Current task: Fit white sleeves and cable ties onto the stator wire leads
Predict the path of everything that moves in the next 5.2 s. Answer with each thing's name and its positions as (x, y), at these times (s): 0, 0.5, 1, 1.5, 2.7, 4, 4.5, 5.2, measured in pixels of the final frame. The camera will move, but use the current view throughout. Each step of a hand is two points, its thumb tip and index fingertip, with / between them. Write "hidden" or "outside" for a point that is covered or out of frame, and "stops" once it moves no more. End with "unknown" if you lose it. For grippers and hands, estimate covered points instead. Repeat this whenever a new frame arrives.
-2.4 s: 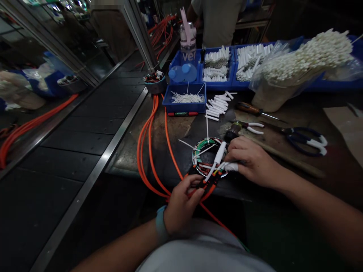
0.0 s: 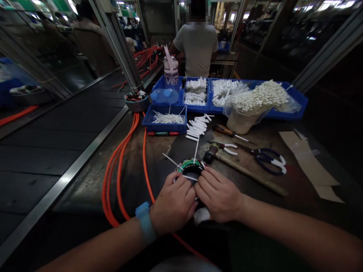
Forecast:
white cable tie: hidden hidden hidden hidden (202, 196) (202, 207) (198, 194) (195, 181)
left hand: (197, 200)/(193, 201) (193, 196)/(196, 195) (193, 195)/(203, 185) (198, 198)/(202, 185) (198, 200)/(199, 177) (196, 203)/(205, 191) (203, 206)/(198, 194) (206, 207)/(196, 197)
right hand: (200, 202)/(195, 190) (190, 198)/(198, 193) (297, 85)/(299, 84) unknown

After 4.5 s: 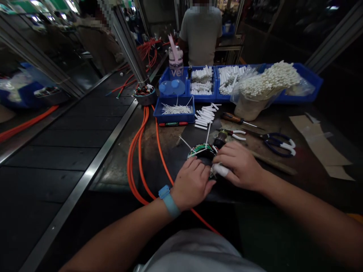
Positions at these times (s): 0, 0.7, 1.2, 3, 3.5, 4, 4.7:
white cable tie: (210, 171) (206, 161) (205, 162) (199, 157) (201, 159) stops
white cable tie: hidden hidden hidden hidden hidden (229, 210) (228, 218)
left hand: (215, 180)/(210, 171) (218, 182)/(208, 174) (203, 197)/(206, 170) (205, 184)/(210, 168) (206, 185)/(210, 170) (205, 184)/(207, 174) (206, 185)/(204, 186)
right hand: (211, 164)/(214, 165) (208, 159)/(209, 164) (201, 204)/(201, 198) (290, 83)/(299, 82) (306, 77)/(298, 83) (259, 244)/(239, 232) (253, 256)/(236, 249)

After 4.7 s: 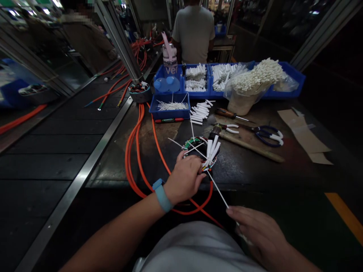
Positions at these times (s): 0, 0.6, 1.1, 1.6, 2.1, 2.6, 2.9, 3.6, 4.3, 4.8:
white cable tie: (224, 201) (216, 198) (219, 201) (215, 200) (214, 201) (215, 201) (216, 202) (209, 176) (208, 173) (206, 173)
left hand: (203, 175)/(201, 175) (202, 174)/(202, 173) (203, 175)/(202, 173) (203, 176)/(203, 173) (203, 176)/(202, 173) (203, 175)/(202, 173) (203, 175)/(202, 172) (203, 174)/(207, 161) (203, 173)/(209, 165) (204, 176)/(203, 163)
right hand: (247, 230)/(232, 227) (235, 223)/(218, 217) (238, 238)/(225, 236) (233, 233)/(220, 232) (235, 234)/(220, 229) (235, 235)/(217, 231) (234, 239)/(220, 236) (211, 181)/(215, 175) (211, 174)/(211, 174) (204, 180)/(212, 183)

